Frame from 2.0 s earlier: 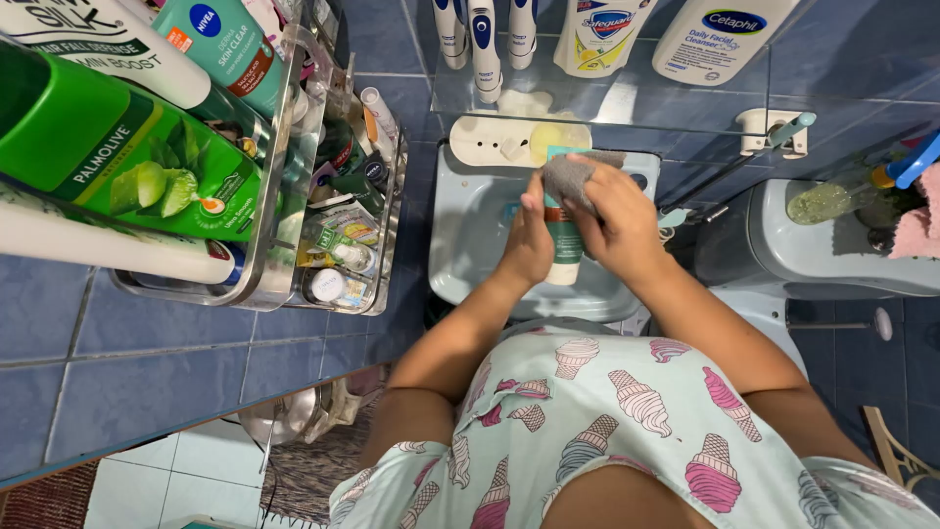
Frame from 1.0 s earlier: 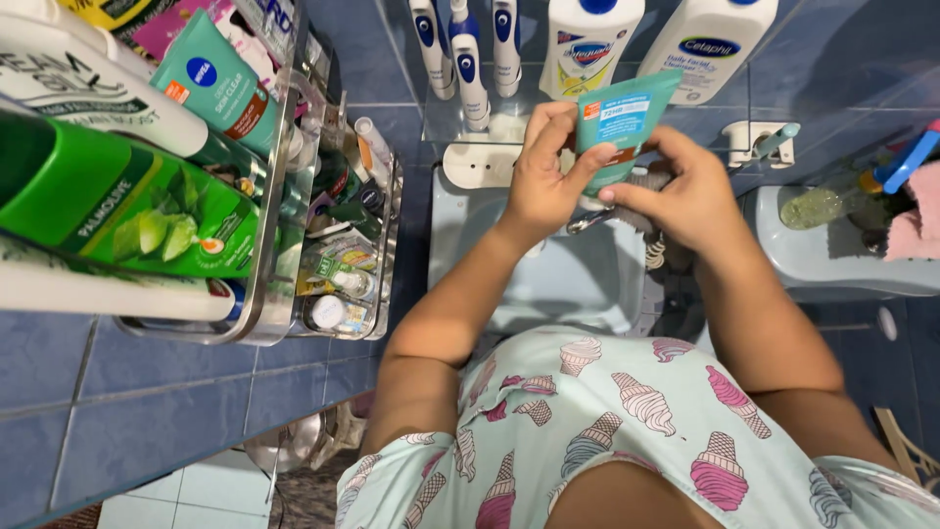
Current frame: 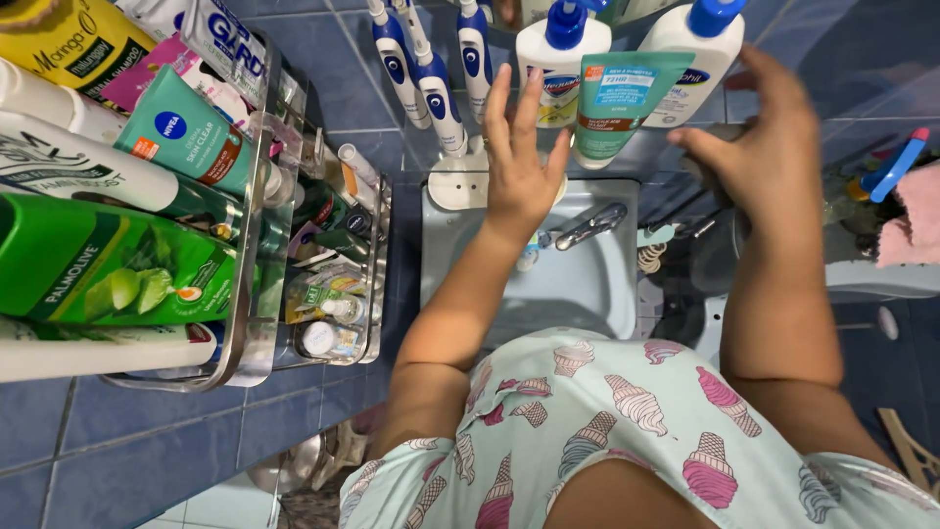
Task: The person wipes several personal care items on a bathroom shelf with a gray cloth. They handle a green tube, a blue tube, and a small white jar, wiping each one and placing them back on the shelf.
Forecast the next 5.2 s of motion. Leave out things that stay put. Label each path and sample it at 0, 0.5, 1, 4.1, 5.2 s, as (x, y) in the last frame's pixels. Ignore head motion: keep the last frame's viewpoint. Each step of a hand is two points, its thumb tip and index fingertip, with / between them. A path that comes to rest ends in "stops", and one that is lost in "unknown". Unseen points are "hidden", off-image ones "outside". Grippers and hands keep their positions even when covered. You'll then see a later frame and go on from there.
gray cloth: (714, 154) (703, 158) (706, 161) (709, 188) (569, 293)
left hand: (566, 131)/(536, 79) (559, 116)/(533, 58) (611, 166)/(566, 130) unknown
right hand: (683, 141)/(745, 62) (667, 117)/(691, 86) (675, 120)/(701, 83) (688, 130)/(729, 99) (525, 261)/(532, 266)

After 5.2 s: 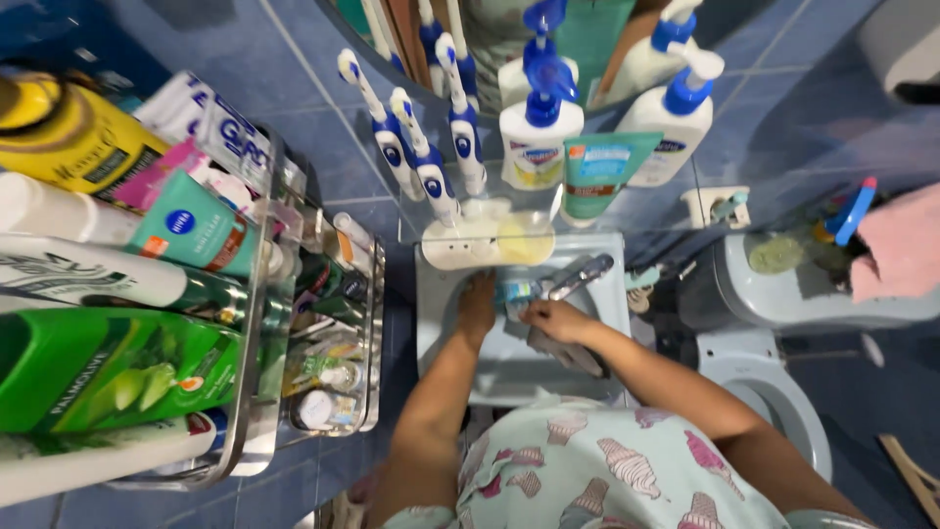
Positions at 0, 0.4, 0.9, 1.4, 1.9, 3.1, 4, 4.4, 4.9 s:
gray cloth: (566, 347) (566, 351) (573, 358) (574, 360) (579, 365) (546, 345) (551, 314) (562, 318) (574, 301)
blue tube with white cap: (515, 292) (515, 292) (515, 292) (501, 340) (503, 340) (511, 413) (528, 488) (540, 468) (555, 481)
left hand: (486, 300)/(492, 264) (495, 307)/(498, 287) (501, 336)/(496, 307) (505, 338)/(495, 316) (505, 337)/(492, 326) (502, 308)/(542, 293) (511, 338)/(553, 312) (522, 338)/(562, 313) (528, 361)/(561, 309)
right hand: (520, 318)/(527, 322) (523, 312)/(529, 319) (534, 314)/(538, 323) (540, 315)/(540, 324) (544, 323)/(545, 322) (566, 352)/(556, 323) (561, 318)/(554, 293) (574, 328)/(559, 302) (577, 317)/(571, 294)

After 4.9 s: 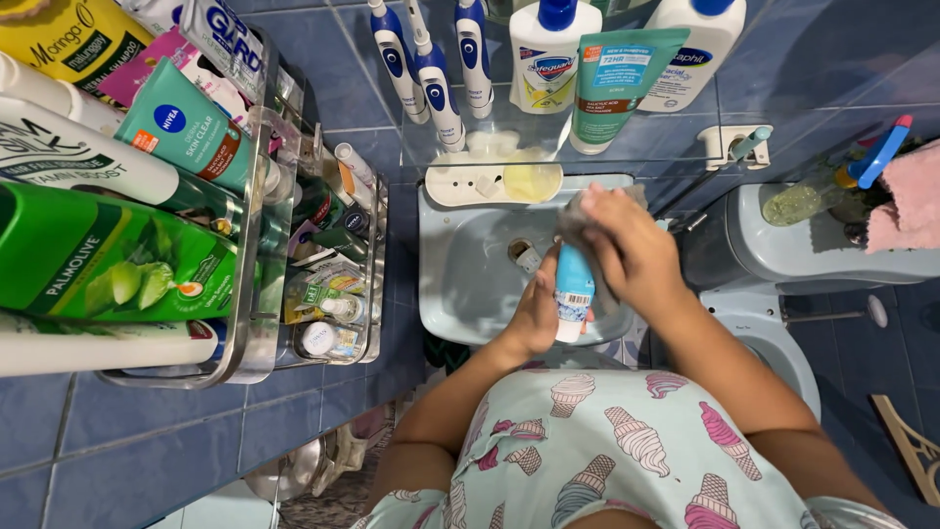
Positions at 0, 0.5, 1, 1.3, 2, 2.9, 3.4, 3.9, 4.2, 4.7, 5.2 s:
gray cloth: (587, 217) (557, 256) (550, 275) (582, 221) (570, 220) (562, 234) (545, 261) (577, 203) (554, 253) (580, 284) (585, 273)
blue tube with white cap: (574, 279) (572, 249) (563, 235) (568, 277) (561, 267) (566, 257) (555, 221) (567, 262) (554, 232) (532, 224) (551, 237)
left hand: (535, 277)/(571, 235) (521, 268)/(563, 228) (502, 268)/(552, 223) (527, 276)/(571, 226) (520, 261)/(566, 223) (521, 258)/(568, 222) (494, 250)/(554, 206) (517, 264)/(568, 219) (492, 251)/(551, 210) (532, 238)/(531, 225) (526, 236)/(545, 213)
right hand: (589, 236)/(585, 208) (570, 264)/(558, 243) (562, 289)/(547, 271) (587, 238)/(585, 216) (574, 243)/(568, 222) (576, 246)/(564, 226) (559, 272)/(550, 251) (597, 214)/(591, 190) (569, 263)/(559, 245) (602, 276)/(597, 262) (591, 276)/(604, 246)

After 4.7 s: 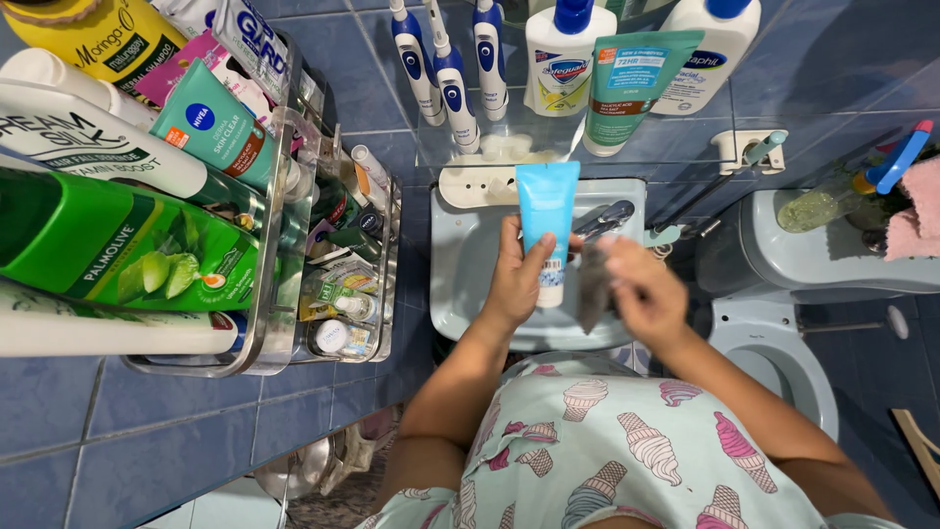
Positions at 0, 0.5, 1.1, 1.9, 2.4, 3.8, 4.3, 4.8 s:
gray cloth: (595, 284) (600, 272) (583, 236) (589, 230) (585, 229) (638, 269) (605, 249) (605, 252)
blue tube with white cap: (548, 223) (566, 237) (571, 274) (575, 272) (568, 259) (549, 254) (543, 245) (540, 243)
left hand: (548, 238)/(546, 225) (542, 235)/(560, 213) (552, 254)/(574, 232) (559, 252)/(584, 230) (547, 242)/(574, 230) (548, 251)/(565, 233) stops
right hand: (616, 276)/(612, 262) (606, 276)/(620, 246) (590, 232)/(590, 208) (599, 228)/(597, 203) (595, 222)/(590, 198) (655, 268)/(662, 242) (595, 252)/(604, 221) (599, 258)/(601, 232)

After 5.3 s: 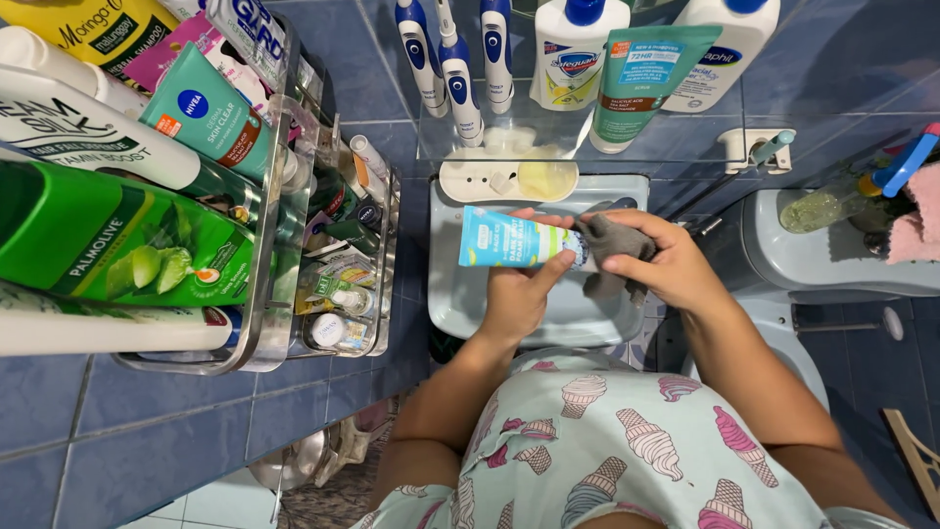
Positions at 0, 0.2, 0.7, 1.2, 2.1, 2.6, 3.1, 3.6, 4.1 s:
gray cloth: (617, 247) (612, 247) (609, 246) (601, 247) (623, 246) (594, 264) (598, 267) stops
left hand: (567, 258)/(535, 213) (573, 258)/(539, 216) (572, 257)/(542, 220) (559, 249)/(528, 209) (574, 252)/(546, 211) (556, 246)/(527, 218) (560, 256)/(527, 222) (567, 262)/(552, 236) (567, 262)/(553, 239)
right hand: (609, 264)/(602, 225) (605, 243)/(605, 220) (603, 247)/(609, 223) (594, 261)/(601, 225) (607, 249)/(622, 226) (598, 280)/(589, 255) (599, 286)/(586, 247) (593, 280)/(588, 243) (595, 279)/(590, 246)

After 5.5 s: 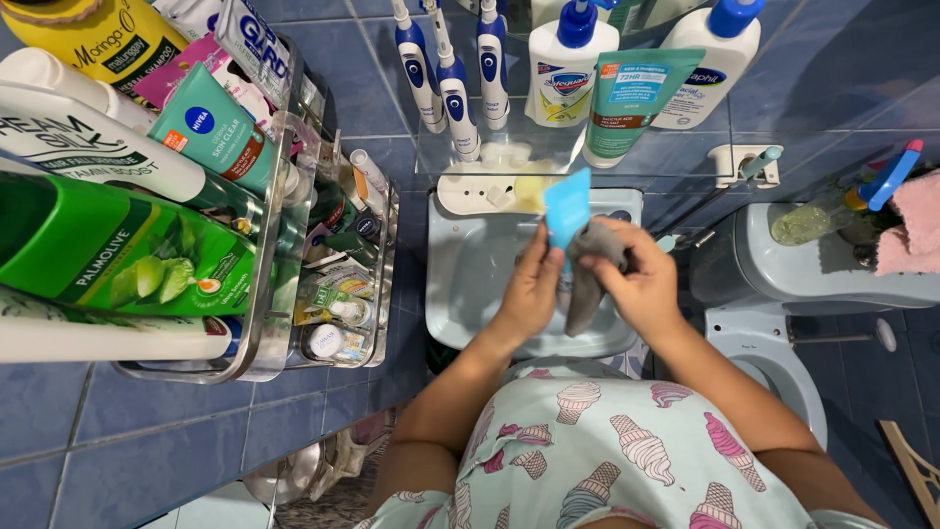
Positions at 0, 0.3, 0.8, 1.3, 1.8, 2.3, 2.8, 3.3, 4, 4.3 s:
gray cloth: (590, 267) (615, 243) (606, 262) (602, 251) (604, 259) (593, 267) (581, 266) (585, 269) (604, 273) (608, 265)
blue tube with white cap: (566, 223) (584, 247) (574, 243) (571, 244) (574, 244) (565, 235) (560, 230) (566, 230) (575, 251) (572, 261)
left hand: (560, 256)/(552, 217) (585, 274)/(581, 230) (547, 254)/(552, 221) (563, 266)/(562, 227) (563, 264)/(565, 228) (555, 259)/(550, 222) (544, 250)/(542, 216) (552, 255)/(548, 216) (576, 287)/(570, 231) (575, 292)/(578, 234)
right hand: (590, 260)/(600, 229) (607, 234)/(623, 213) (618, 232)/(620, 217) (595, 238)/(617, 186) (605, 235)/(599, 218) (584, 256)/(584, 231) (566, 265)/(573, 230) (569, 267)/(577, 229) (598, 245)/(605, 221) (593, 253)/(601, 235)

